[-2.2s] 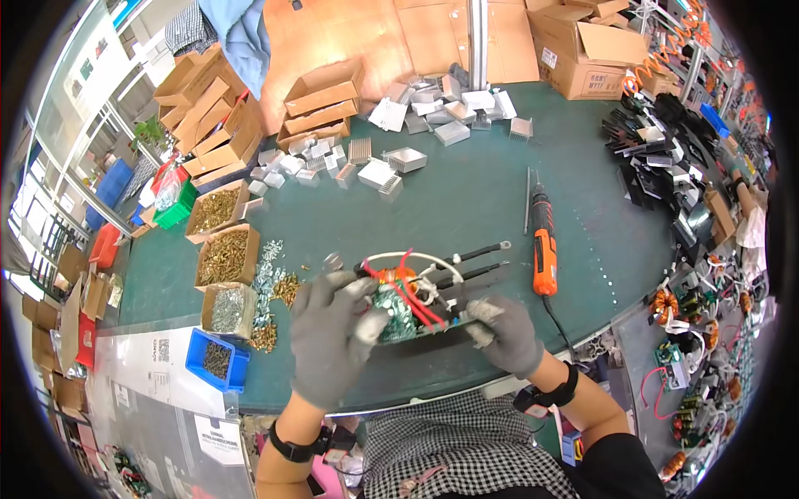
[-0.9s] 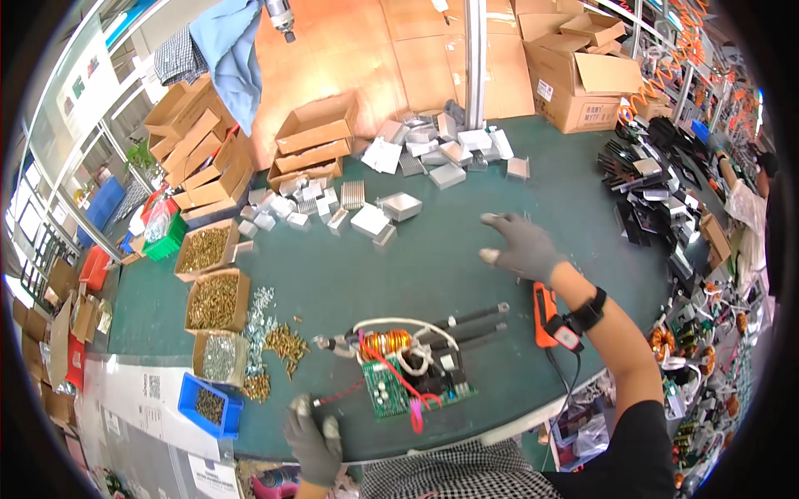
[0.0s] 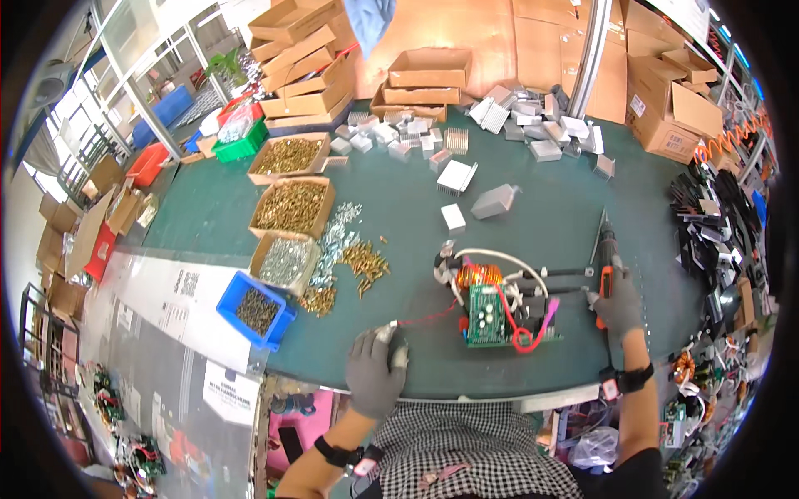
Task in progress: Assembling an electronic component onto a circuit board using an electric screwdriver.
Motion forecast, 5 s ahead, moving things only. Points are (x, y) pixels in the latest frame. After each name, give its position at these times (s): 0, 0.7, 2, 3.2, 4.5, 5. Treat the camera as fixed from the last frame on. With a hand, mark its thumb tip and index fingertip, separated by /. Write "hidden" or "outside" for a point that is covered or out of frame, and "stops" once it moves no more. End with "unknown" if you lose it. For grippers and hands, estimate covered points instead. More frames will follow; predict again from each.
orange and black electric screwdriver: (607, 268) (672, 386) (482, 426) (512, 416) (629, 292) (605, 297)
large aluminium heat sink: (494, 201) (494, 201) (494, 201) (494, 201) (504, 229) (475, 211)
small silver screw: hidden hidden (385, 333) (414, 315) (649, 118) (647, 112)
left hand: (401, 348)/(391, 326) (280, 271)/(278, 263) (371, 328)/(370, 327) (404, 317)/(405, 306) (503, 245)/(512, 213) (491, 205)/(482, 182)
right hand: (594, 296)/(615, 253) (655, 425)/(647, 364) (494, 488)/(496, 439) (512, 479)/(526, 417) (563, 389)/(582, 322) (536, 381)/(565, 318)

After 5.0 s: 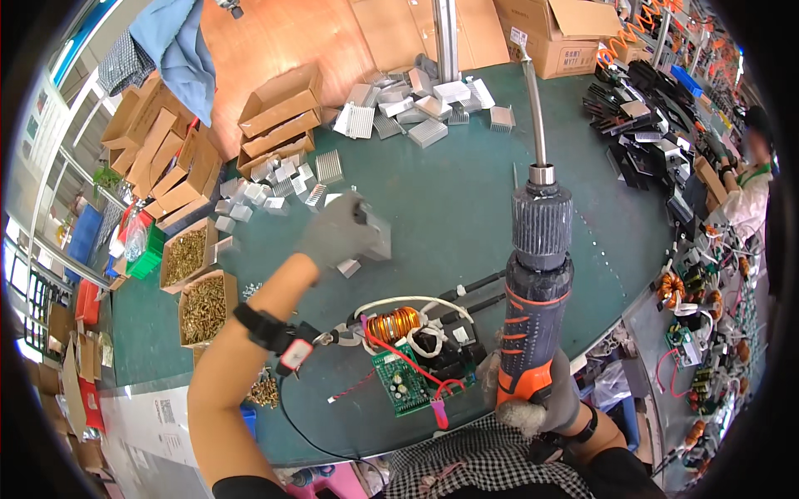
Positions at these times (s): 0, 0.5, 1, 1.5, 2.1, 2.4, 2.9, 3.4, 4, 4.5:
green circuit board with coil and wires: (422, 366) (422, 366) (419, 370) (428, 374) (430, 342) (435, 344) stops
orange and black electric screwdriver: (533, 318) (538, 304) (521, 284) (488, 248) (571, 343) (532, 399) (520, 411) (514, 413) (515, 411) (548, 424)
large aluminium heat sink: (373, 238) (466, 336) (452, 338) (449, 323) (446, 305) (463, 305) (467, 306) (456, 304) (454, 304) (456, 318)
small silver screw: (521, 50) (547, 35) hidden hidden hidden (481, 292) (457, 318) (444, 322) (447, 320) (486, 339)
left hand: (379, 236)/(364, 210) (448, 343)/(454, 305) (452, 334)/(456, 295) (444, 376)/(452, 333) (428, 340)/(421, 269) (440, 345)/(430, 268) (447, 349)/(432, 273) (439, 345)/(430, 275) (441, 343)/(434, 277) (447, 349)/(445, 285)
right hand: (489, 418)/(499, 340) (489, 403)/(502, 327) (477, 374)/(493, 308) (457, 336)/(465, 280) (561, 403)/(553, 362) (542, 452)/(537, 412) (537, 462)/(532, 425) (533, 465)/(527, 427) (538, 464)/(531, 427) (581, 473)/(538, 419)

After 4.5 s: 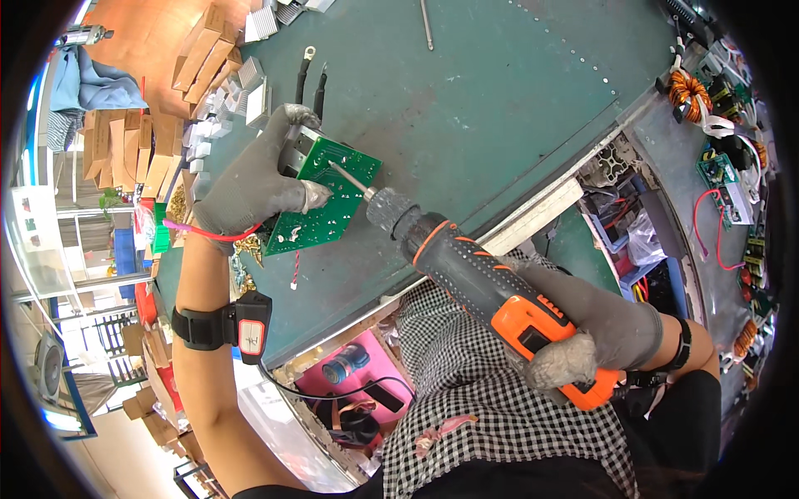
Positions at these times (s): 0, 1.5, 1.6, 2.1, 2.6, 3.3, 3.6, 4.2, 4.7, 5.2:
green circuit board with coil and wires: (322, 195) (311, 188) (311, 188) (311, 188) (311, 188) (311, 188) (317, 184) (328, 177) (325, 180) (303, 177)
orange and black electric screwdriver: (484, 287) (458, 313) (449, 323) (457, 342) (462, 349) (465, 338) (468, 310) (458, 307) (451, 304) (504, 222)
large aluminium heat sink: (297, 151) (283, 156) (283, 156) (283, 156) (283, 156) (283, 156) (285, 151) (301, 142) (299, 142) (263, 148)
small silver screw: hidden hidden hidden hidden (296, 289) (302, 240) (320, 201) (307, 199) (306, 200) hidden
left hand: (326, 191)/(317, 123) (230, 273)/(224, 270) (223, 273)/(221, 271) (225, 299)/(242, 288) (271, 280)/(309, 285) (220, 246)/(224, 239) (311, 232)/(255, 133) (309, 216)/(279, 135) (308, 216)/(281, 144) (306, 207)/(253, 130)
right hand: (526, 390)/(489, 279) (486, 380)/(486, 304) (479, 390)/(481, 308) (490, 417)/(479, 327) (498, 428)/(487, 334) (494, 424)/(484, 329) (486, 403)/(491, 308) (483, 400)/(479, 325) (472, 403)/(477, 314) (504, 254)/(508, 233)

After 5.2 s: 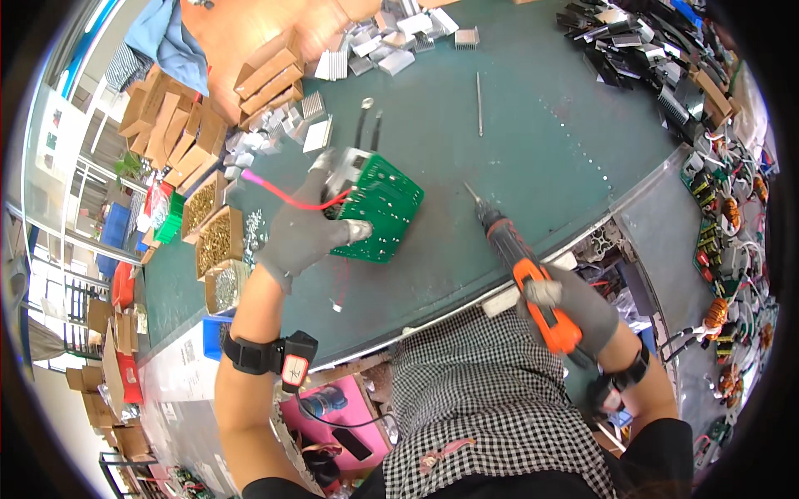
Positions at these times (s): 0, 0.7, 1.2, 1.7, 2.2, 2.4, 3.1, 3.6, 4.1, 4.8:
green circuit board with coil and wires: (373, 207) (320, 146) (352, 215) (373, 203) (364, 205) stops
orange and black electric screwdriver: (524, 269) (514, 150) (514, 150) (514, 150) (507, 178) (495, 191) (652, 122) (98, 394) (120, 407) (210, 272)
small silver screw: hidden hidden hidden hidden hidden hidden hidden hidden (380, 292) (288, 290)
left hand: (367, 233)/(334, 156) (344, 211)/(282, 171) (363, 295)/(350, 266) (404, 256)/(370, 229) (382, 265)/(353, 235) (302, 291)/(296, 277) (224, 278)/(221, 276) (363, 276)/(350, 267) (387, 303)/(367, 287) (378, 285)/(362, 281)
right hand: (524, 291)/(521, 284) (338, 86)/(336, 74) (370, 239)/(341, 233) (543, 145)/(527, 116) (522, 168)/(492, 156) (514, 186)/(490, 179) unknown

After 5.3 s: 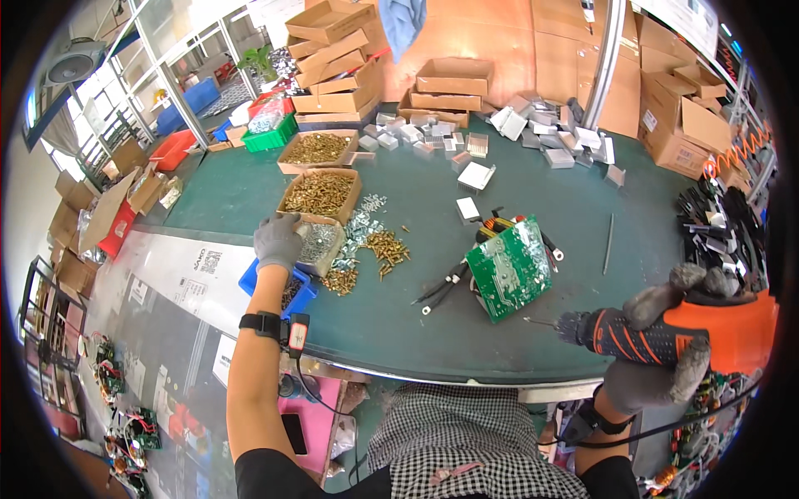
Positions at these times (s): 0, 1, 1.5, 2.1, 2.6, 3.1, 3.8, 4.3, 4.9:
orange and black electric screwdriver: (668, 337) (659, 324) (670, 311) (670, 333) (663, 346) (649, 300) (624, 296) (615, 302) (579, 348)
small aluminium heat sink: (468, 210) (468, 210) (464, 209) (424, 250) (461, 254) hidden hidden hidden hidden
small silver screw: (527, 319) (526, 305) (552, 288) (539, 314) (525, 325) (522, 282) (535, 249) (518, 251) (494, 264)
left hand: (298, 223)/(297, 216) (404, 226)/(403, 218) (465, 230)/(455, 204) (433, 273)/(419, 221) (464, 255)/(464, 253) (461, 255)/(477, 262) (452, 261)/(468, 267) (456, 258)/(471, 264) (461, 258)/(477, 264)
right hand: (697, 343)/(707, 267) (688, 342)/(701, 263) (692, 340)/(706, 260) (691, 362)/(709, 265) (691, 400)/(721, 285) (688, 358)/(707, 239) (634, 344)/(669, 254) (612, 356)/(660, 272) (579, 388)/(650, 316)

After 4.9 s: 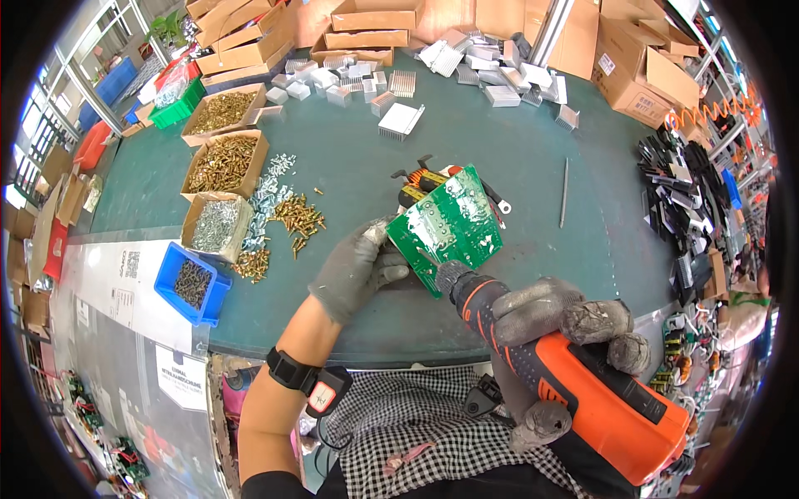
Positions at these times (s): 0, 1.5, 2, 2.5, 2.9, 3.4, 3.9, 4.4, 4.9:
orange and black electric screwdriver: (549, 364) (542, 364) (553, 368) (600, 308) (625, 338) (649, 374) (656, 410) (653, 390) (646, 389)
left hand: (388, 222)/(409, 226) (388, 213)/(402, 217) (395, 212)/(411, 218) (370, 222)/(374, 210) (231, 232)/(228, 223) (206, 220)/(205, 210) (401, 275)/(409, 248) (436, 292)/(436, 263) (424, 278)/(421, 252)
right hand: (550, 419)/(653, 341) (496, 429)/(619, 347) (514, 429)/(638, 347) (612, 346)/(659, 232) (655, 374)/(693, 237) (655, 432)/(698, 295) (629, 475)/(737, 336) (618, 431)/(714, 289) (611, 426)/(713, 281)

